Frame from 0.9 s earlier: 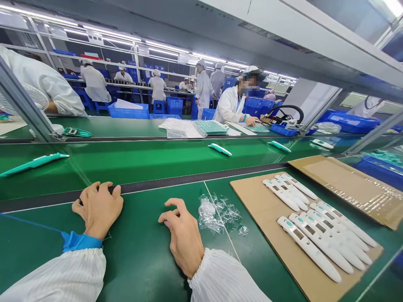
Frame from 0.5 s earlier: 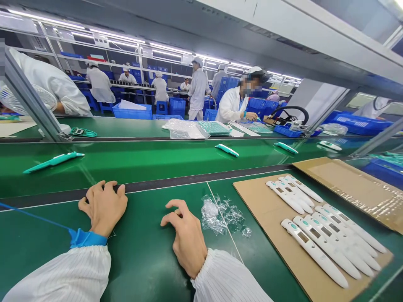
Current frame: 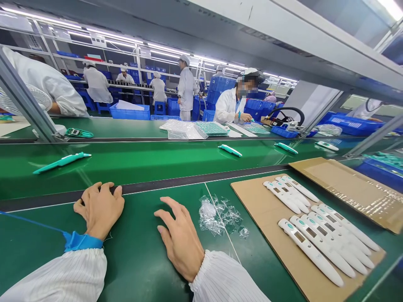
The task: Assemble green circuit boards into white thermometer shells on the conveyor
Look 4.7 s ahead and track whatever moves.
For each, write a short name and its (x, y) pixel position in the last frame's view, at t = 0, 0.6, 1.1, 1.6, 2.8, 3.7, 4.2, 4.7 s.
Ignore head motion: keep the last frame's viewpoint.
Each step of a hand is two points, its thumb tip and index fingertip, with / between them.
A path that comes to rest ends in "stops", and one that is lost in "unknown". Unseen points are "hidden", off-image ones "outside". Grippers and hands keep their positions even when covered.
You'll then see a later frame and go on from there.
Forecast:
green thermometer body with circuit board: (62, 162) (62, 162) (62, 162) hidden (141, 231) (97, 245) hidden (46, 242)
left hand: (119, 185)/(116, 185) (119, 186)/(114, 187) (73, 168)/(66, 168) unknown
right hand: (167, 227)/(156, 217) (162, 225)/(156, 222) (163, 221)/(157, 221) (167, 217)/(162, 219) (170, 213)/(169, 220) (184, 213)/(184, 219) (251, 193)/(251, 193) (253, 187)/(256, 189)

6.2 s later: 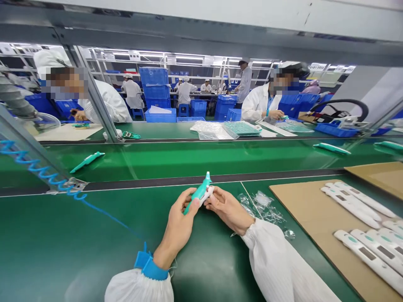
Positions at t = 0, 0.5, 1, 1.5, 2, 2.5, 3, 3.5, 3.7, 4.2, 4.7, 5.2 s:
green thermometer body with circuit board: (198, 194) (243, 190) (261, 183) (246, 192) (218, 194) (220, 160) (283, 156) stops
green thermometer body with circuit board: (88, 161) (88, 161) (88, 161) (88, 161) (88, 161) (88, 161) (88, 161) (88, 161) (88, 161) (180, 168) (208, 198) (189, 189)
white thermometer shell: (206, 195) (243, 190) (254, 190) (240, 192) (218, 192) (222, 159) (286, 156) stops
left hand: (198, 197)/(197, 189) (212, 208)/(208, 195) (210, 213)/(211, 197) (213, 210)/(210, 209) (195, 199)/(192, 192) (193, 203)/(193, 197) (196, 204)/(195, 198) (155, 181)/(154, 179) (140, 161)/(137, 163) (177, 170)/(178, 176) (207, 201)/(207, 209) (190, 192)/(185, 188)
right hand: (210, 195)/(205, 192) (216, 195)/(211, 188) (228, 190)/(220, 191) (221, 192)/(209, 194) (211, 186)/(207, 192) (228, 166)/(228, 163) (240, 194)/(238, 191) (221, 197)/(220, 187) (222, 195)/(221, 187) (229, 188)/(226, 185) (217, 199)/(217, 206) (244, 203)/(248, 208)

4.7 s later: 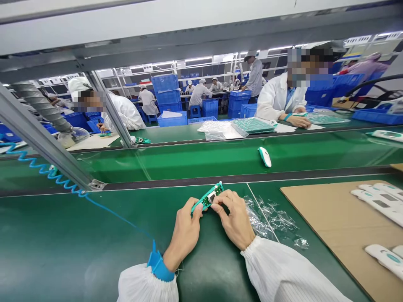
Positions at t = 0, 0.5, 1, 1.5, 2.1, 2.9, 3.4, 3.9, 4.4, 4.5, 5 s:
green thermometer body with circuit board: (207, 199) (185, 190) (171, 193) (161, 201) (189, 196) (199, 197) (205, 199) (199, 207) (172, 192) (174, 187) (174, 160)
white thermometer shell: (389, 260) (389, 260) (333, 246) (293, 235) (203, 195) (203, 203) (207, 205) (199, 206) (172, 191) (174, 185) (174, 159)
left hand: (203, 202)/(205, 210) (187, 193)/(185, 189) (196, 197)/(194, 194) (187, 192)/(198, 192) (206, 205)/(207, 192) (206, 212)/(207, 195) (208, 214)/(210, 199) (209, 213)/(209, 214) (180, 189)/(180, 192) (180, 185)/(180, 187) (171, 170)/(169, 166)
right hand: (213, 201)/(214, 207) (247, 206)/(252, 211) unknown

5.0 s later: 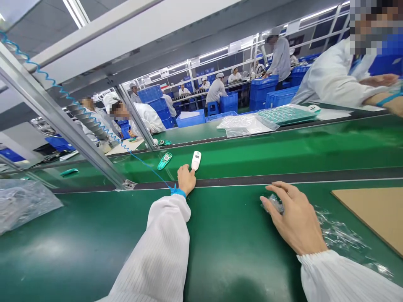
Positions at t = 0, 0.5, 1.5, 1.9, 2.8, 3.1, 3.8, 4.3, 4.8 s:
green thermometer body with circuit board: (196, 161) (353, 145) stops
green thermometer body with circuit board: (164, 160) (172, 159) (226, 203) (226, 201) (204, 193) (209, 197) (219, 202) (229, 202) (232, 205)
white thermometer shell: (196, 160) (358, 143) stops
white thermometer shell: hidden hidden hidden hidden hidden hidden (224, 201) (235, 207) (232, 212)
left hand: (193, 170)/(190, 166) (176, 161)/(171, 161) (221, 201)/(224, 210) (219, 198)/(224, 210) (214, 194)/(214, 198) (220, 196)/(223, 201) (228, 206)/(225, 196) (232, 210)/(232, 198) (240, 219)/(237, 202)
right hand: (265, 196)/(267, 189) (261, 198)/(260, 189) (245, 207)/(243, 208) (241, 208)/(243, 215) outside unknown

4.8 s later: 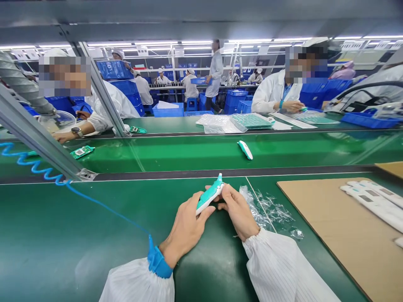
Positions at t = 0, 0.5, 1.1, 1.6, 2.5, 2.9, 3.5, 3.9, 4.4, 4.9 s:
green thermometer body with circuit board: (210, 194) (213, 197) (214, 195) (207, 200) (194, 167) (190, 149) (258, 142) stops
green thermometer body with circuit board: (82, 152) (82, 152) (82, 152) (82, 152) (82, 152) (82, 152) (82, 152) (82, 152) (82, 152) (161, 151)
white thermometer shell: (210, 200) (214, 202) (214, 201) (206, 198) (195, 165) (190, 148) (258, 141) stops
left hand: (213, 207)/(211, 192) (213, 210)/(213, 204) (210, 207)/(211, 194) (211, 206)/(207, 197) (171, 167)/(171, 168) (170, 160)/(166, 157) (172, 174)/(170, 171) (172, 174)/(170, 171) (164, 169)/(161, 164) (155, 152)/(154, 156)
right hand: (223, 183)/(211, 184) (228, 184)/(216, 184) (226, 185)/(217, 183) (220, 187)/(210, 185) (245, 186)/(247, 185) (255, 187)/(250, 184) (249, 191)/(245, 187) (252, 186)/(246, 182) (239, 191)/(236, 192) (241, 190)/(236, 188)

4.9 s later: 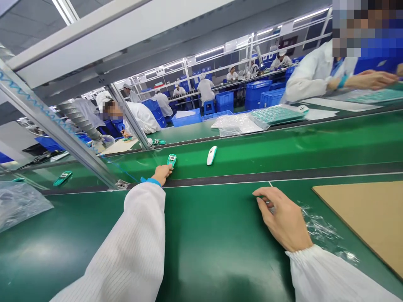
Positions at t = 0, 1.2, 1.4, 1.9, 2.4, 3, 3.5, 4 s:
green thermometer body with circuit board: (171, 162) (230, 211) (211, 202) (238, 204) (210, 202) (196, 204) (214, 200) (219, 200)
white thermometer shell: outside outside outside outside (340, 210) (227, 199) (232, 197) (230, 206)
left hand: (172, 161)/(172, 164) (227, 208)/(230, 210) (213, 198)/(216, 200) (215, 194)/(211, 192) (214, 195)/(220, 197) (220, 202)/(220, 189) (228, 209)/(225, 191) (227, 212)/(227, 200)
right hand: (260, 197)/(254, 195) (240, 204)/(243, 211) (249, 202)/(251, 209) (324, 195)/(320, 188) unknown

